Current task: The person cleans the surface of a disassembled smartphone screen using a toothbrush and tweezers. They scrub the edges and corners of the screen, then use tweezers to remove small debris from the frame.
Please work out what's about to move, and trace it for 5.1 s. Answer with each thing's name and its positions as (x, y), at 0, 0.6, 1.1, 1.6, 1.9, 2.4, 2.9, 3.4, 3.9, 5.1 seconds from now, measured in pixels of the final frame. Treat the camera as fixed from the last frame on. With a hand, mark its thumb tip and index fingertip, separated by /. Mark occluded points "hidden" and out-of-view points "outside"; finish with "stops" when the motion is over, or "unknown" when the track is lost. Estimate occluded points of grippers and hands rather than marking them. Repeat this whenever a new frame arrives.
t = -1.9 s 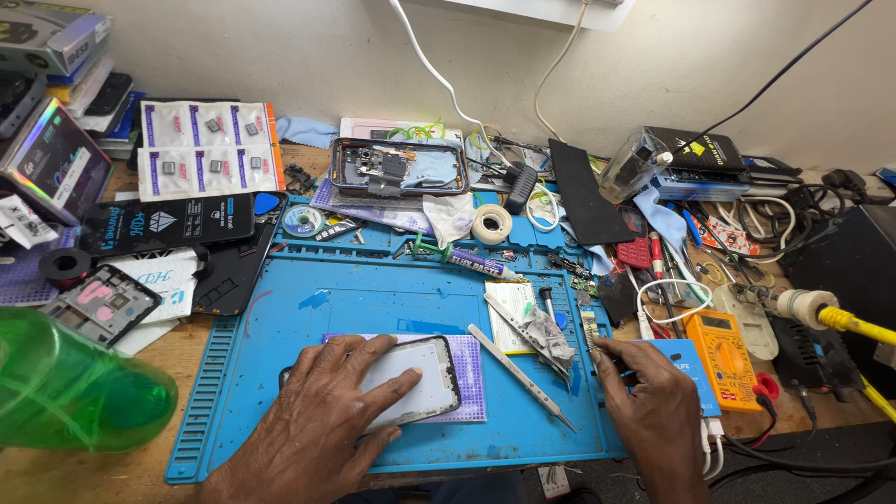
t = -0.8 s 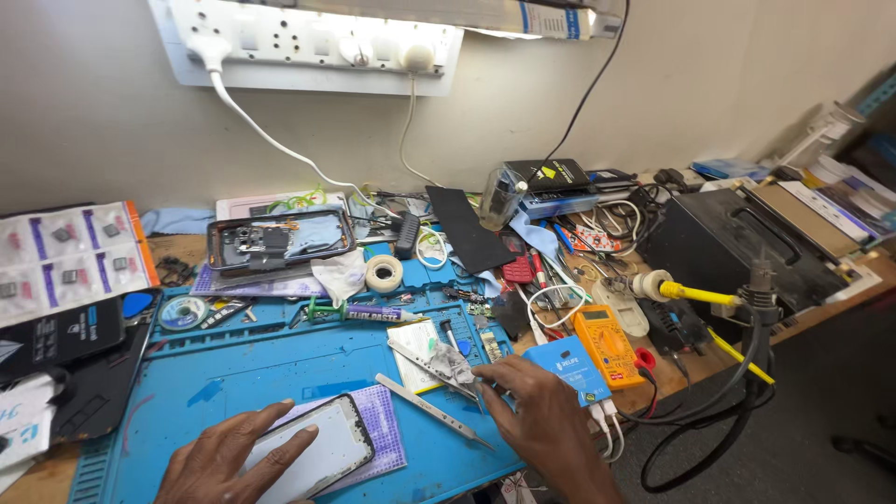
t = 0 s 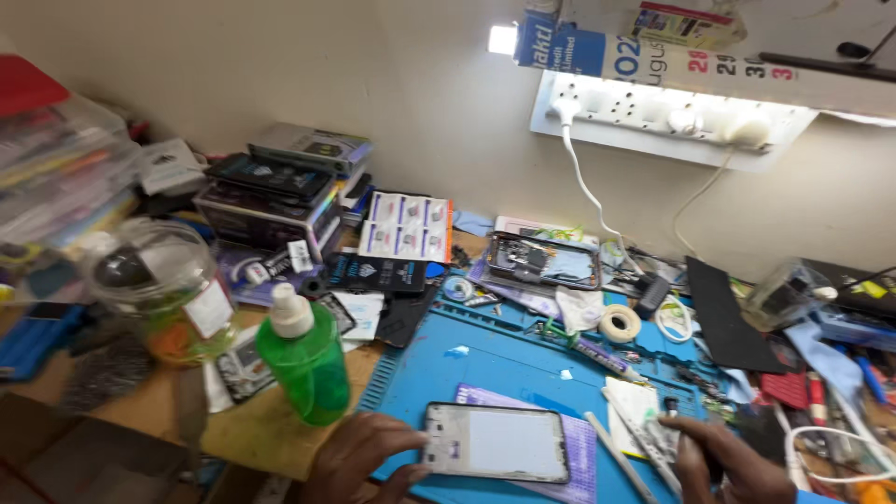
disassembled smartphone screen: (496, 442) (496, 442) (496, 442) (496, 442) (496, 442) (496, 442) (496, 442) (496, 442) (431, 444) (441, 440)
green and white toothbrush: hidden hidden hidden (695, 361) (530, 348) (253, 383) (247, 388) (446, 425) outside (523, 503)
left hand: (413, 467)/(407, 444) (554, 401)/(557, 371) (505, 391)/(508, 355) (485, 386)/(473, 337) (319, 381)/(249, 333) (220, 418)/(125, 349) (194, 403)/(110, 359) (301, 474)/(247, 420) (452, 492)/(485, 436) (454, 498)/(488, 436)
right hand: (676, 432)/(659, 409) (879, 418)/(864, 396) (740, 361)/(737, 353) (729, 384)/(706, 367) (533, 377)/(533, 329) (291, 415)/(277, 371) (288, 417)/(268, 389) (468, 471)/(461, 423) outside outside/(530, 495)

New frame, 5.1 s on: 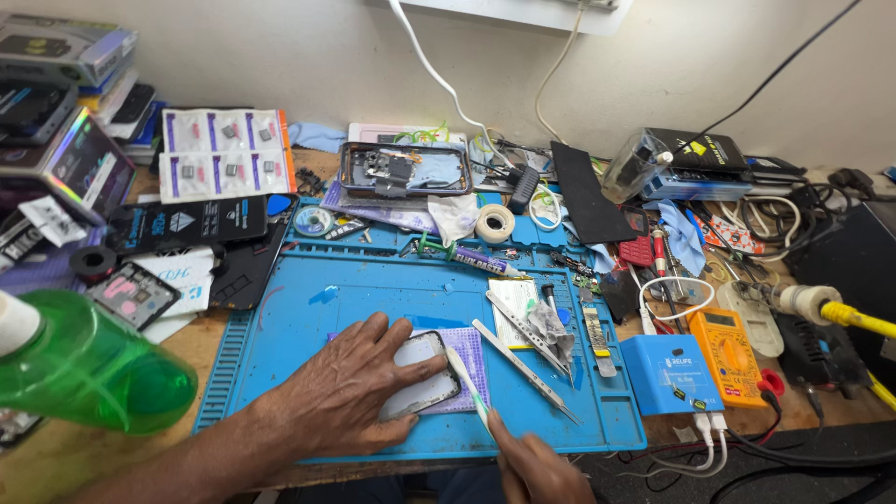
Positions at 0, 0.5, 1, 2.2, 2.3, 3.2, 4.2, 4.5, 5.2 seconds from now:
green and white toothbrush: (482, 409) (478, 417) (476, 404) (477, 405) (464, 373) (458, 365) (481, 412) (490, 436) (486, 430)
right hand: (501, 449)/(488, 401) (503, 457)/(488, 410) (502, 449)/(483, 398) (500, 448)/(481, 395) (503, 451)/(482, 394) (493, 431)/(467, 379) (519, 490)/(497, 442) (524, 487)/(496, 444) (528, 484)/(496, 435)

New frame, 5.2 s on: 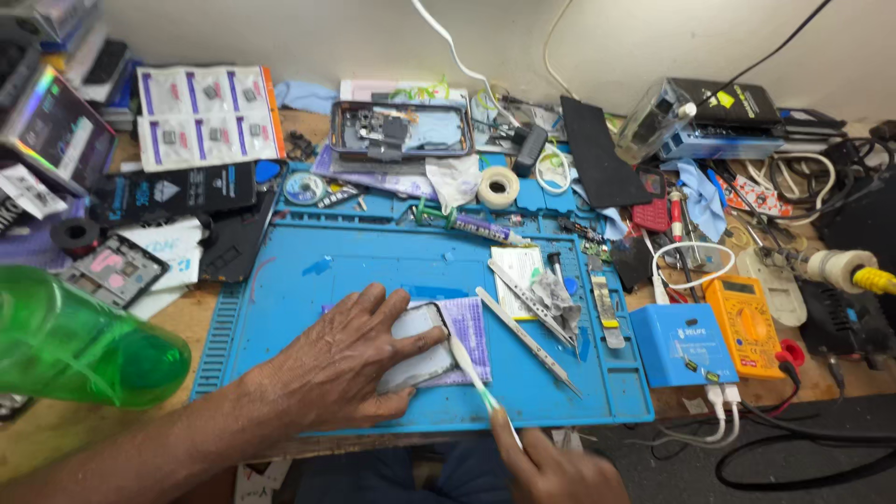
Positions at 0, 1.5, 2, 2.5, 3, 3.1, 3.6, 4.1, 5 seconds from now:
green and white toothbrush: (489, 400) (498, 401) (473, 414) (495, 402) (491, 405) (439, 428) (441, 425) (436, 427) (484, 398)
left hand: (408, 390)/(444, 327) (403, 387)/(442, 328) (408, 387)/(442, 332) (407, 392)/(445, 331) (383, 405)/(445, 331) (392, 404)/(443, 331) (391, 407)/(444, 329) (392, 402)/(441, 330) (380, 401)/(443, 327)
right hand: (529, 453)/(498, 405) (535, 455)/(505, 398) (513, 462)/(489, 411) (508, 467)/(485, 418) (510, 472)/(481, 420) (497, 473)/(468, 425) (501, 472)/(469, 424) (498, 466)/(470, 424) (512, 461)/(476, 415)

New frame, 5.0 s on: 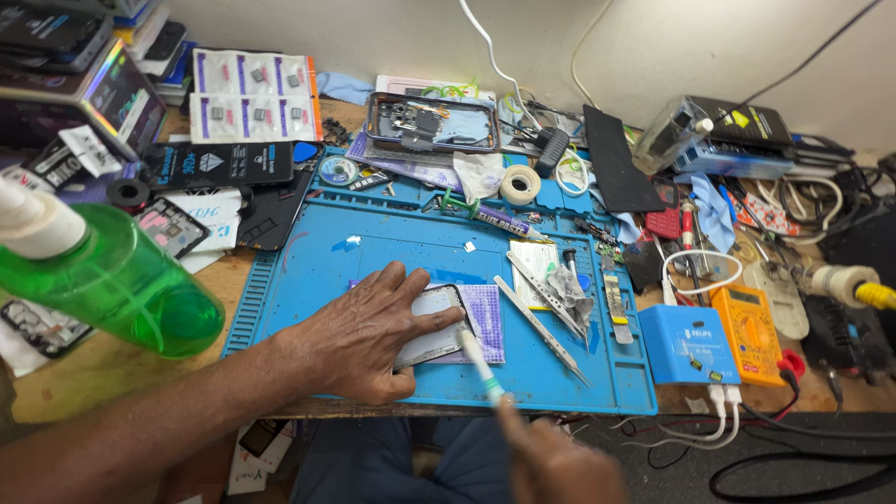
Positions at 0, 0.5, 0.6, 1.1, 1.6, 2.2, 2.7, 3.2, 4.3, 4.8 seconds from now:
disassembled smartphone screen: (403, 329) (406, 328) (406, 329) (404, 331) (402, 334) (400, 330) (403, 334) (399, 336) (381, 325) (376, 322)
green and white toothbrush: (493, 388) (506, 391) (542, 379) (497, 378) (490, 351) (499, 309) (490, 312) (476, 307) (499, 336) (490, 330)
left hand: (396, 378)/(458, 313) (389, 378)/(454, 314) (394, 376)/(460, 312) (386, 382)/(449, 319) (387, 385)/(448, 318) (387, 380)/(450, 320) (390, 382)/(456, 317) (387, 379)/(451, 319) (359, 378)/(407, 341) (360, 380)/(402, 339)
right hand: (518, 450)/(484, 403) (549, 451)/(526, 391) (561, 450)/(546, 391) (527, 435)/(508, 382) (518, 397)/(492, 345) (526, 343)/(485, 309) (528, 344)/(490, 314) (522, 334)/(481, 309) (530, 364)/(484, 328) (539, 364)/(493, 333)

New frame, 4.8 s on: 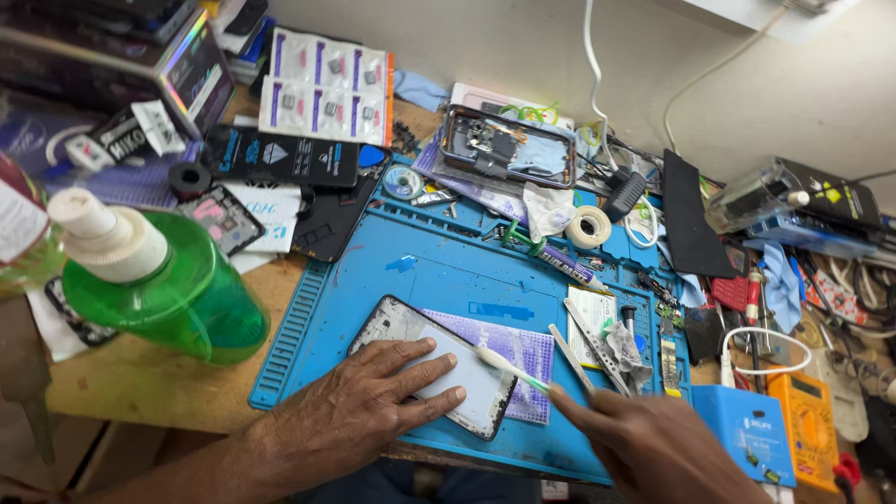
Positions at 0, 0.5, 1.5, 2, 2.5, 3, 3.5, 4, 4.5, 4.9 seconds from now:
disassembled smartphone screen: (431, 367) (429, 375) (425, 376) (419, 370) (422, 398) (446, 382) (450, 390) (457, 390) (463, 387) (468, 392)
green and white toothbrush: (536, 384) (501, 370) (487, 354) (445, 330) (613, 338) (642, 325) stops
silver tweezers: (575, 368) (575, 368) (575, 368) (575, 368) (575, 368) (640, 413) (693, 440) (602, 450) (615, 458) (580, 450)
left hand: (405, 427)/(457, 391) (407, 432)/(456, 402) (407, 427)/(451, 400) (401, 420)/(447, 393) (416, 450)/(469, 386) (442, 443)/(493, 350) (444, 437)/(487, 350) (451, 440)/(483, 359) (462, 438)/(490, 351) (469, 439)/(498, 353)
right hand: (591, 438)/(545, 393) (551, 421)/(511, 371) (537, 404)/(496, 359) (498, 382)/(455, 337) (647, 386)/(641, 346) (637, 439)/(650, 383) (637, 440)/(652, 422) (565, 424)/(569, 405) (569, 419)/(573, 405) (553, 422)/(558, 404)

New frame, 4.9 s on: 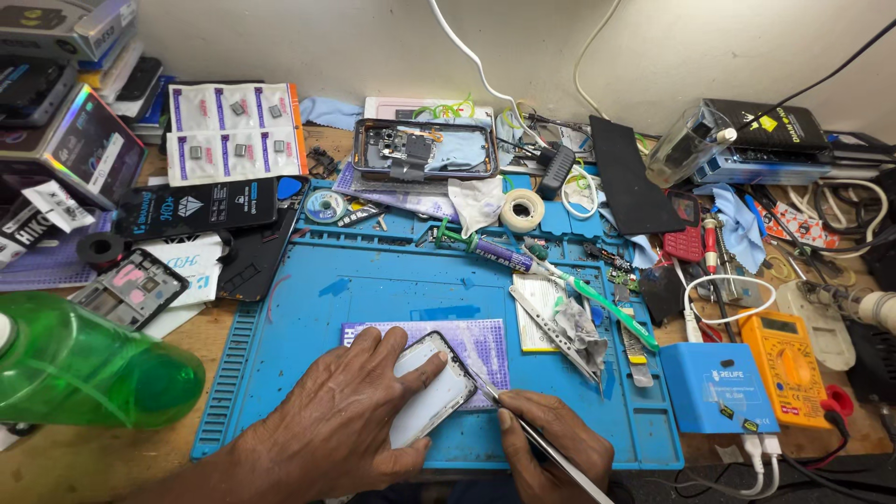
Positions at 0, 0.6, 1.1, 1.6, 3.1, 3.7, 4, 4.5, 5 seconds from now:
disassembled smartphone screen: (409, 400) (407, 405) (412, 393) (418, 403) (426, 390) (428, 392) (424, 411) (419, 412) (374, 378)
silver tweezers: (535, 437) (543, 439) (550, 440) (548, 449) (526, 429) (519, 433) (512, 438) (527, 427) (581, 405)
left hand: (413, 449)/(437, 354) (412, 451)/(437, 356) (412, 442)/(432, 352) (423, 451)/(438, 357) (425, 446)/(373, 384) (431, 450)/(378, 395) (433, 452)/(381, 404) (426, 451)/(374, 394) (410, 365)/(440, 277)
right hand: (506, 412)/(508, 394) (505, 411)/(508, 394) (515, 410)/(517, 396) (511, 416)/(516, 405) (482, 398)/(488, 384) (480, 399)/(486, 385) (474, 405)/(479, 385) (486, 395)/(490, 376) (526, 389)/(520, 370)

